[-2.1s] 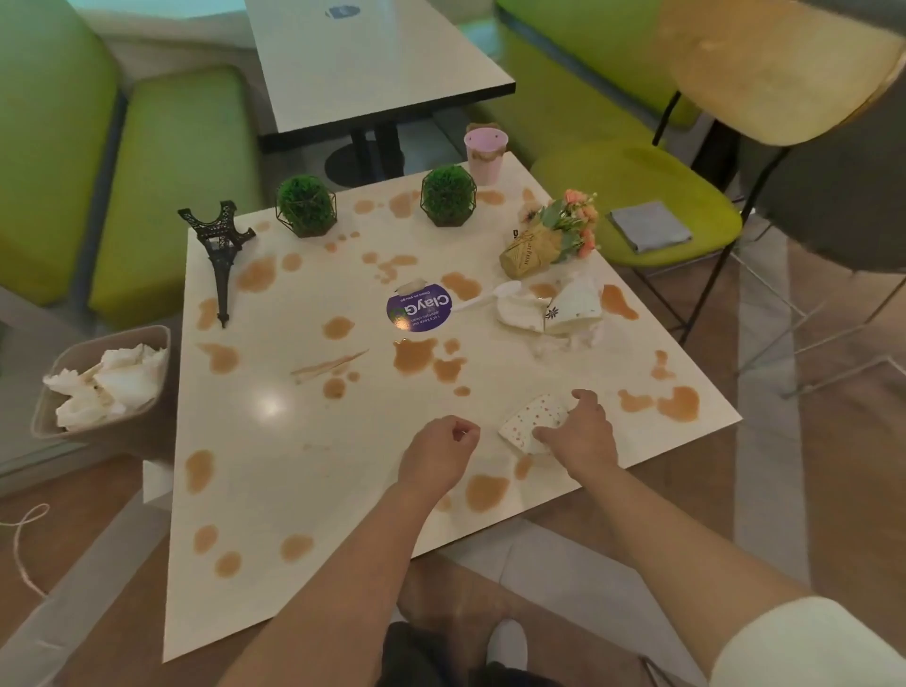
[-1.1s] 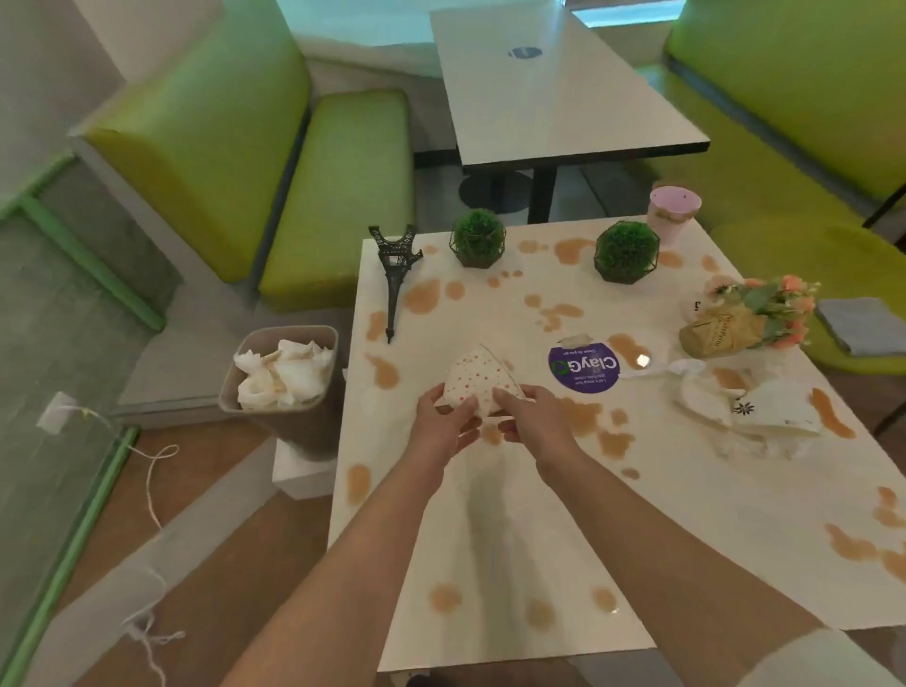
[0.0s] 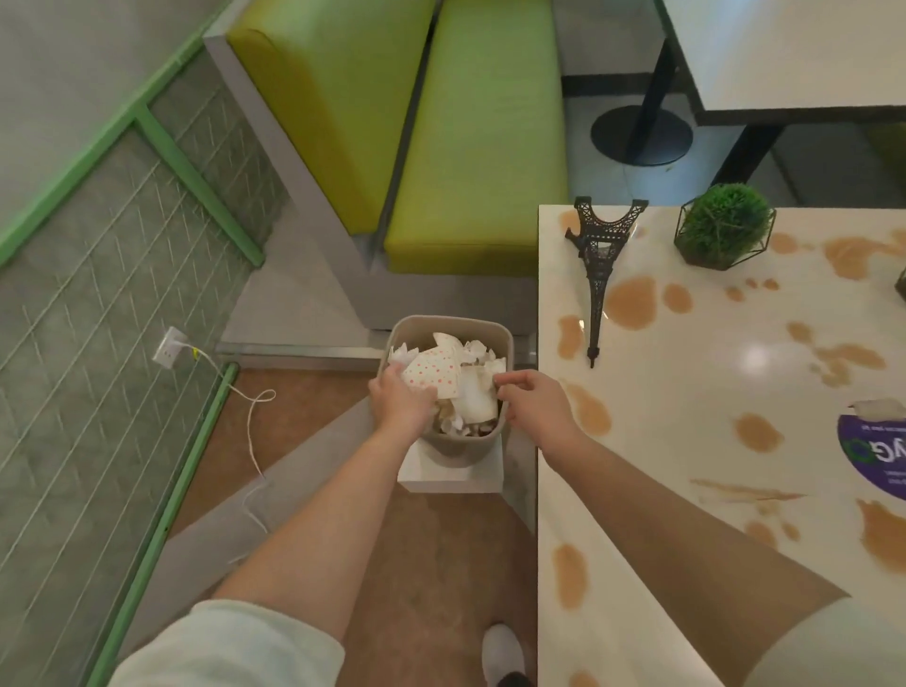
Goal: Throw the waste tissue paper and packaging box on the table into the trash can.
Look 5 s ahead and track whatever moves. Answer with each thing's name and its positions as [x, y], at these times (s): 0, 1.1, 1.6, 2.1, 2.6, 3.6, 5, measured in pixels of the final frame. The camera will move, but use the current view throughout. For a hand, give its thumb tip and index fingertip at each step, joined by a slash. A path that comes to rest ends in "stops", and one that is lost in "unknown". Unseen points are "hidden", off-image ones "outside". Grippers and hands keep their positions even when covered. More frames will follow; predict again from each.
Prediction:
small white box: outside outside outside outside outside [841, 480] [424, 386]
white carton with black print: outside outside outside outside outside outside [470, 363]
left hand: [431, 390]/[400, 366] [807, 492]/[794, 469] outside outside outside outside/[855, 476] [417, 385]/[388, 373]
right hand: [508, 390]/[498, 379] outside/[894, 516] outside outside outside outside [482, 379]/[479, 376]

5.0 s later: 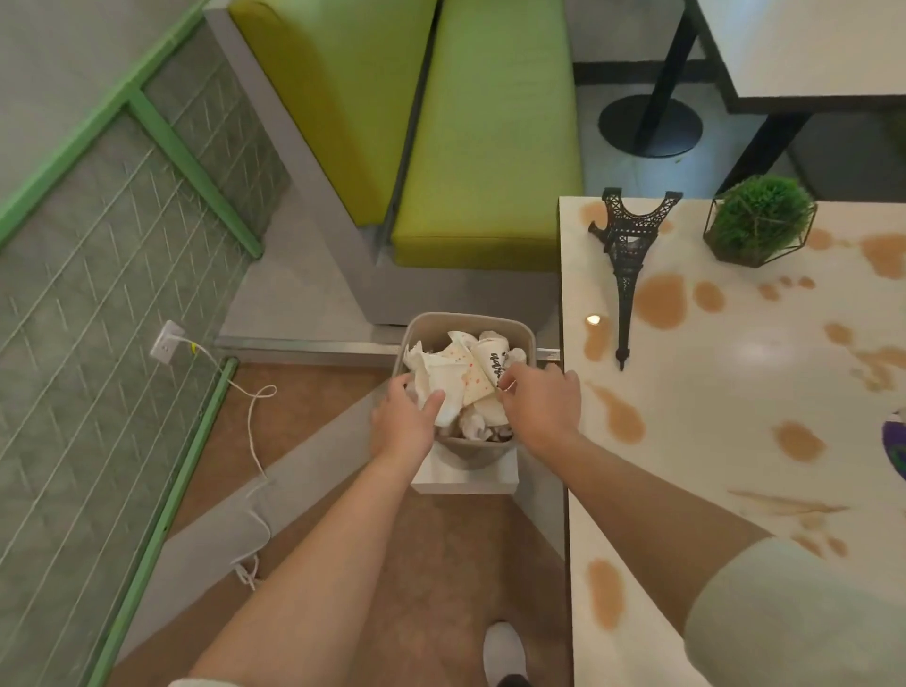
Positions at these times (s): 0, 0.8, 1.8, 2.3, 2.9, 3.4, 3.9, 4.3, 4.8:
white plastic spoon: outside outside outside outside outside outside [646, 370] [474, 346] [411, 353]
crumpled white tissue: outside outside outside outside outside outside [731, 435] [570, 409] [517, 352]
left hand: [437, 388]/[405, 374] [500, 379]/[488, 362] outside outside outside outside [671, 411]/[655, 401] [467, 377]/[461, 377] [411, 349]/[405, 340]
right hand: [505, 382]/[501, 378] [586, 388]/[576, 380] outside outside outside outside [812, 446]/[791, 428] [605, 439]/[589, 405] [534, 368]/[536, 336]

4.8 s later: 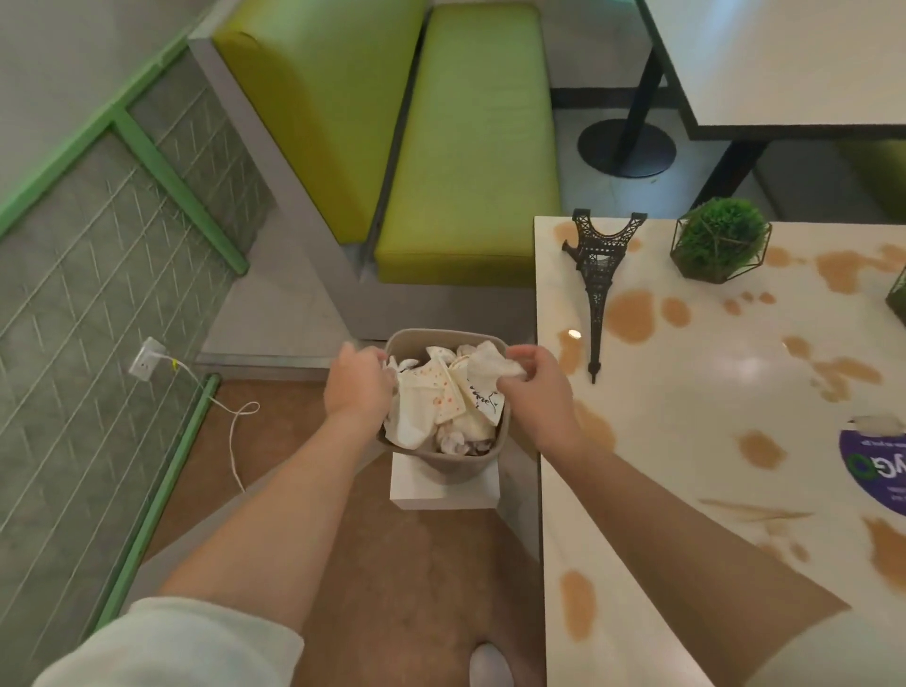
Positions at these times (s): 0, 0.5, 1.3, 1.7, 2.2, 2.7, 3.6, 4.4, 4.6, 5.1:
crumpled white tissue: [491, 367] [416, 338] [408, 353] stops
small white tissue wad: outside outside outside outside outside outside outside [500, 429] [469, 432] [457, 427]
crumpled white tissue scrap: outside outside outside outside outside outside outside [598, 442] [540, 435] [493, 429]
left hand: [388, 364]/[382, 356] [378, 365]/[381, 363] [638, 403]/[632, 396] outside outside outside outside [516, 428]/[500, 417] [472, 420]/[461, 419] [463, 435]/[460, 434]
right hand: [506, 382]/[508, 351] [431, 336]/[429, 327] [709, 423]/[692, 412] outside outside outside outside [600, 445]/[616, 426] [542, 440]/[560, 423] [502, 437]/[501, 428]

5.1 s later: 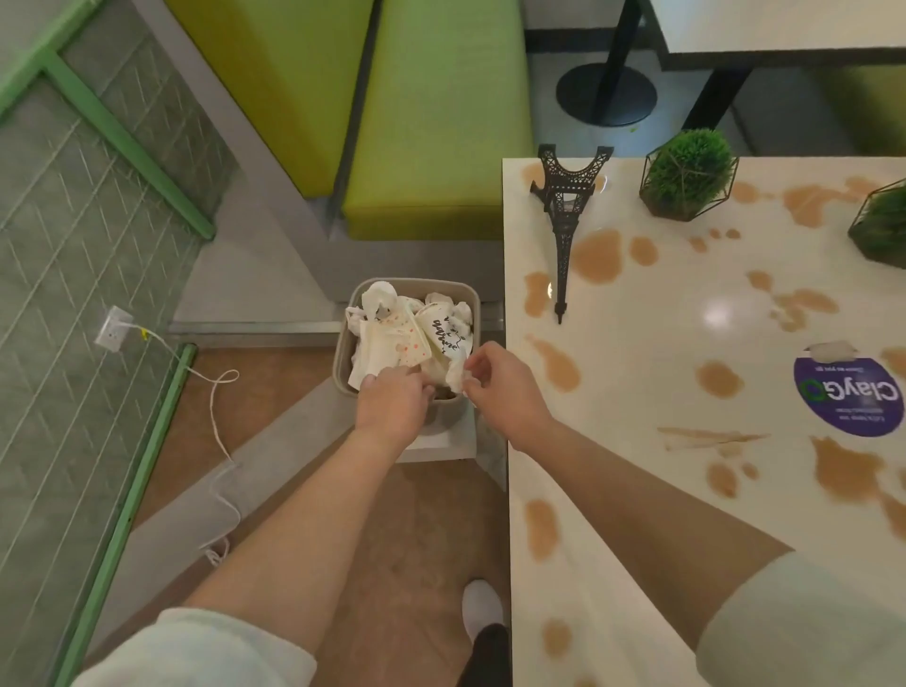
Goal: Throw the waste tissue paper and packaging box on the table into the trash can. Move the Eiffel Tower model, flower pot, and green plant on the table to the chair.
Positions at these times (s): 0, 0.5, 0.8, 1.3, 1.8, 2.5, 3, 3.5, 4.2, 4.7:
crumpled white tissue scrap: [459, 371] [434, 383] [439, 389] hidden hidden hidden hidden hidden hidden hidden
black Eiffel Tower model: [566, 205] [566, 205] [566, 205] [566, 205] [565, 206] [582, 190] [560, 221] [584, 288] outside outside
left hand: [430, 379]/[429, 380] [395, 383]/[409, 367] [414, 371]/[421, 364] [515, 333]/[510, 339] [533, 287]/[531, 289] [533, 283]/[540, 279] [557, 254]/[537, 224] [601, 313]/[582, 282] outside outside
right hand: [467, 378]/[466, 369] [439, 387]/[437, 386] [454, 385]/[444, 375] [576, 334]/[571, 338] [550, 293]/[574, 299] [606, 237]/[624, 243] [658, 125]/[666, 151] [768, 130]/[728, 183] outside outside

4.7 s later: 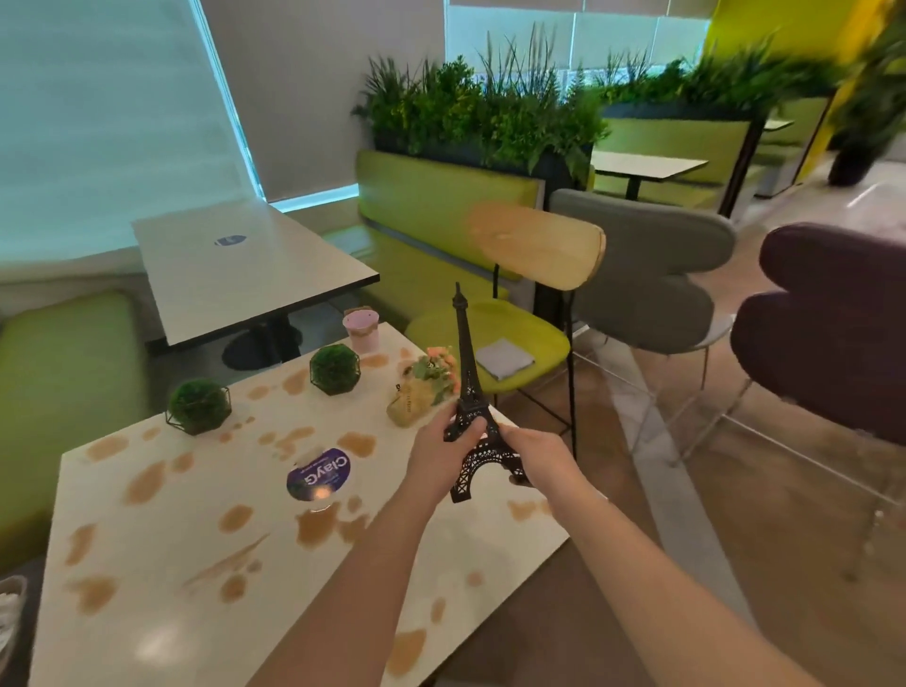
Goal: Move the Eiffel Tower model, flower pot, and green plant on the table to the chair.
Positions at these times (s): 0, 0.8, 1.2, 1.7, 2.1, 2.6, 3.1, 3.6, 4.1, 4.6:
black Eiffel Tower model: [471, 408] [563, 321] [570, 307] [549, 281] [502, 274] [480, 282] stops
left hand: [483, 419]/[477, 401] [577, 324]/[573, 315] [579, 305]/[564, 305] [558, 280]/[543, 280] [510, 272]/[498, 270] [486, 285]/[476, 281] [482, 290]/[473, 285] [480, 290]/[470, 288] [447, 301]/[444, 305] [414, 343]/[411, 336]
right hand: [501, 429]/[493, 444] [576, 342]/[569, 335] [587, 321]/[580, 316] [564, 291]/[556, 294] [515, 284]/[507, 286] [492, 291]/[488, 291] [488, 296]/[484, 295] [489, 296]/[489, 296] [459, 311]/[456, 314] [438, 343]/[441, 353]

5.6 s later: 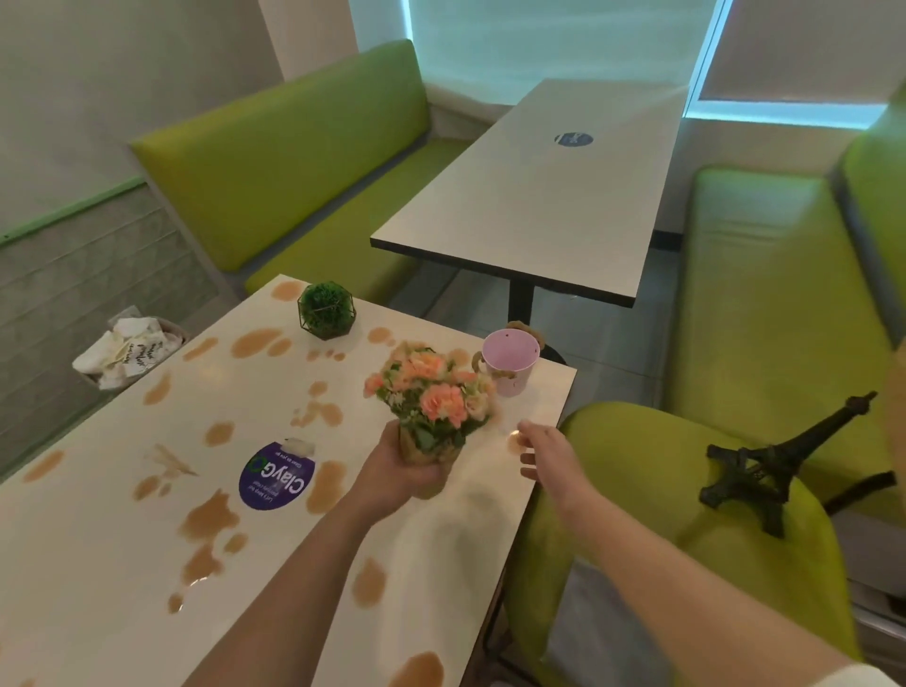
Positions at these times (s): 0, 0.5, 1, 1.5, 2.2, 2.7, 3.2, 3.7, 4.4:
burlap-wrapped flower bouquet: [429, 407] [484, 300] [498, 307] [511, 329] [573, 345] [688, 386] [700, 402] stops
pink bucket flower pot: [510, 361] [510, 361] [510, 365] [511, 377] [564, 396] [662, 440] [675, 451] [673, 443] [673, 443]
left hand: [450, 475]/[420, 426] [518, 340]/[487, 321] [526, 338]/[496, 328] [520, 364]/[497, 345] [595, 387]/[566, 356] [693, 442]/[667, 390] [705, 455]/[674, 407] [651, 428]/[635, 407] [421, 391]/[415, 391]
right hand: [523, 420]/[515, 432] [523, 308]/[508, 320] [523, 333]/[528, 323] [527, 357]/[536, 339] [589, 384]/[604, 365] [697, 429]/[717, 414] [703, 450]/[716, 443] [676, 479]/[681, 469] [481, 404]/[481, 402]

